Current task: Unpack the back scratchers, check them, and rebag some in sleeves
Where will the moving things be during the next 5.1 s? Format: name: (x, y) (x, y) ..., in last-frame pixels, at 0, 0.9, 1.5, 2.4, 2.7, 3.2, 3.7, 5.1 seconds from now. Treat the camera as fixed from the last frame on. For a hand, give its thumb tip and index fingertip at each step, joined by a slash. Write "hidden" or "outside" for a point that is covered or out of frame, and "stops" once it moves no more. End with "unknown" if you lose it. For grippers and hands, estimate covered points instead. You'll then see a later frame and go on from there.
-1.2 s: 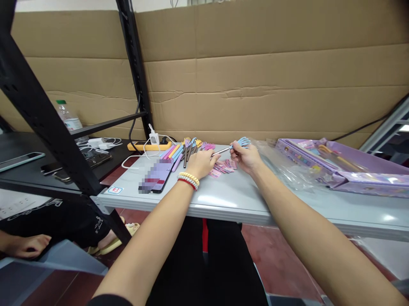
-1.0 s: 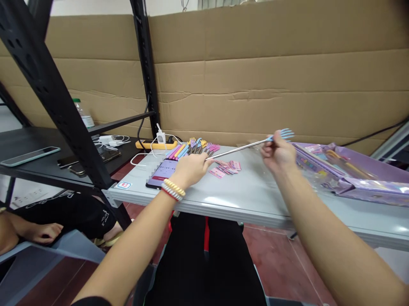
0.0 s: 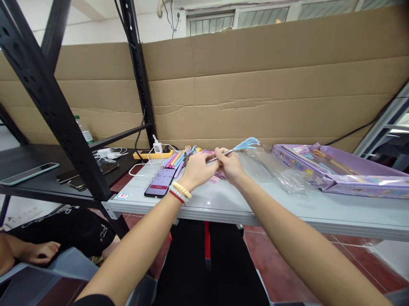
blue telescopic back scratcher: (231, 150) (254, 149) (247, 154) (247, 152) (241, 154) (249, 158) (252, 157) (241, 163)
light blue handle grip: hidden (198, 147) (215, 158) (218, 161) (213, 162) (222, 166) (233, 164) (229, 167)
left hand: (215, 160)/(212, 163) (193, 154)/(190, 153) (207, 163)/(209, 161) (212, 162)/(212, 166) (218, 161)/(209, 169) (226, 166)/(215, 173) (236, 166)/(228, 173) (231, 170)/(225, 173)
right hand: (218, 145)/(221, 155) (250, 137)/(245, 152) (245, 146)/(244, 153) (242, 146)/(240, 154) (231, 148)/(226, 156) (264, 141)/(262, 155) (256, 146)/(257, 159) (253, 149)/(253, 159)

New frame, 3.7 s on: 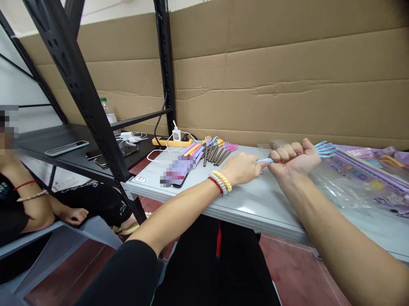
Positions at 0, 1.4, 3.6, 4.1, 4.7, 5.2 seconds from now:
blue telescopic back scratcher: (294, 155) (276, 161) (311, 178) (270, 165) (247, 184) (254, 175)
light blue handle grip: (264, 161) (258, 164) hidden (159, 163) (222, 186) (246, 178)
left hand: (270, 164)/(255, 171) (261, 168)/(251, 171) (173, 178)/(167, 178) (170, 168)/(153, 171) (228, 188)/(215, 194) (242, 179)/(237, 181)
right hand: (302, 141)/(301, 158) (298, 145)/(294, 158) (383, 153)/(366, 153) outside (298, 168)/(283, 176) (288, 154)/(283, 166)

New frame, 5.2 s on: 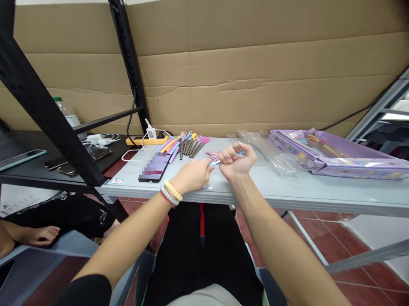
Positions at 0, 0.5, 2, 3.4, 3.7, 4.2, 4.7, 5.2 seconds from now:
blue telescopic back scratcher: (219, 161) (200, 128) (204, 138) (214, 145) (210, 143) (212, 145) (215, 145) (225, 138)
light blue handle grip: (213, 164) (195, 138) (199, 146) (205, 150) (206, 150) (207, 149) (208, 149) (214, 143)
clear plastic sleeve: hidden hidden (248, 140) (242, 132) (240, 134) (239, 138) (235, 133) (239, 131)
left hand: (210, 166)/(208, 168) (198, 138)/(198, 134) (202, 146)/(200, 146) (210, 150)/(207, 153) (208, 148)/(206, 146) (208, 150)/(208, 147) (215, 150)/(211, 145) (211, 146)/(205, 148)
right hand: (239, 141)/(238, 150) (210, 150)/(214, 154) (237, 152)/(237, 150) (240, 130)/(246, 126) (238, 132)/(241, 128) (241, 131)/(240, 130) (227, 133)/(230, 131) (241, 128)/(242, 128)

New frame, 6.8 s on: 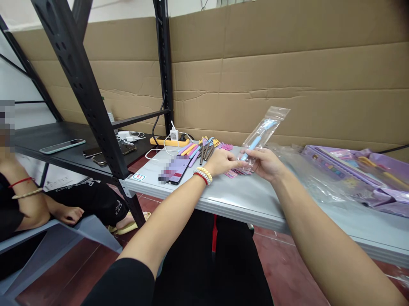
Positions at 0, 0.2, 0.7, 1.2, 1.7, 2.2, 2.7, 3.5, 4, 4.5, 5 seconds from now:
blue telescopic back scratcher: (258, 139) (259, 138) (255, 141) (246, 146) (234, 143) (226, 143) (223, 142) (224, 141) (223, 135) stops
light blue handle grip: (251, 148) (252, 146) (247, 149) (241, 155) (233, 154) (229, 155) (227, 153) (227, 152) (227, 147) (230, 146) (229, 146)
clear plastic sleeve: (263, 133) (264, 132) (260, 138) (249, 141) (236, 137) (225, 137) (221, 136) (225, 139) (222, 130) stops
left hand: (247, 163)/(232, 168) (245, 163)/(230, 164) (241, 164)/(234, 161) (242, 150)/(235, 151) (239, 150)/(233, 154) (234, 146)/(230, 149) (230, 144)/(226, 147) (232, 146)/(227, 148) (232, 144)/(226, 141) (239, 153)/(229, 142) (239, 151)/(228, 140)
right hand: (245, 151)/(243, 152) (243, 154)/(241, 156) (238, 159)/(239, 160) (238, 164)/(238, 166) (232, 169)/(231, 166) (229, 170)/(230, 158) (231, 166)/(235, 145) (235, 168)/(234, 144) (237, 159)/(242, 160) (238, 154)/(247, 155) (238, 155)/(244, 156)

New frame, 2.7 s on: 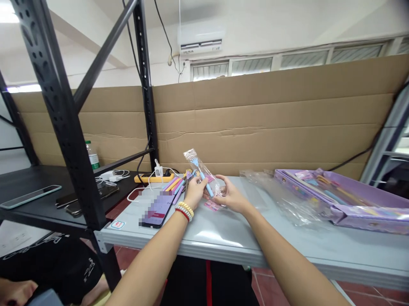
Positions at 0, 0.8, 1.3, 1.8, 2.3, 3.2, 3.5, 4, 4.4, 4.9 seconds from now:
blue telescopic back scratcher: (203, 177) (204, 175) (202, 171) (204, 170) (204, 169) (212, 171) (215, 172) (216, 172) (221, 173) (224, 174)
light blue handle grip: (208, 187) (208, 186) (206, 182) (209, 180) (209, 180) (214, 182) (216, 183) (217, 183) (219, 183) (221, 185)
clear plastic sleeve: (201, 172) (204, 174) (200, 166) (202, 166) (201, 165) (210, 164) (215, 165) (216, 165) (222, 167) (225, 167)
left hand: (209, 178)/(207, 181) (212, 180)/(208, 182) (211, 178)/(206, 175) (218, 186)/(209, 176) (217, 185)/(208, 174) (222, 192)/(217, 185) (222, 194)/(218, 186) (223, 194)/(220, 185) (224, 196)/(222, 190) (224, 197)/(224, 192)
right hand: (213, 201)/(214, 179) (216, 201)/(213, 178) (216, 192)/(221, 192) (217, 187)/(225, 187) (217, 188)/(223, 188) (218, 191)/(222, 190) (217, 191)/(221, 193) (219, 190)/(222, 193) (216, 191)/(222, 195) (213, 196)/(223, 202)

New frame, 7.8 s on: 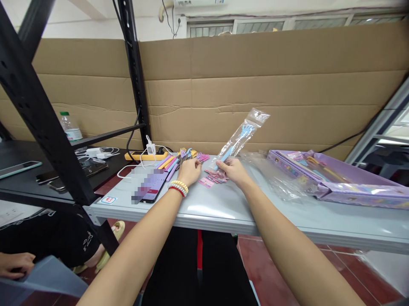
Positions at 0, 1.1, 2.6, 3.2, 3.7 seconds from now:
blue telescopic back scratcher: (235, 144) (240, 144) (239, 151) (238, 151) (228, 152)
clear plastic sleeve: (242, 137) (247, 138) (244, 147) (243, 147) (230, 148)
left hand: (200, 165)/(201, 167) (202, 176)/(207, 175) (185, 171)/(183, 168) (187, 170)/(182, 167) (188, 171)/(184, 169)
right hand: (215, 161)/(217, 168) (219, 162)/(224, 170) (218, 158)/(227, 167) (218, 160)/(224, 167) (216, 165)/(222, 173)

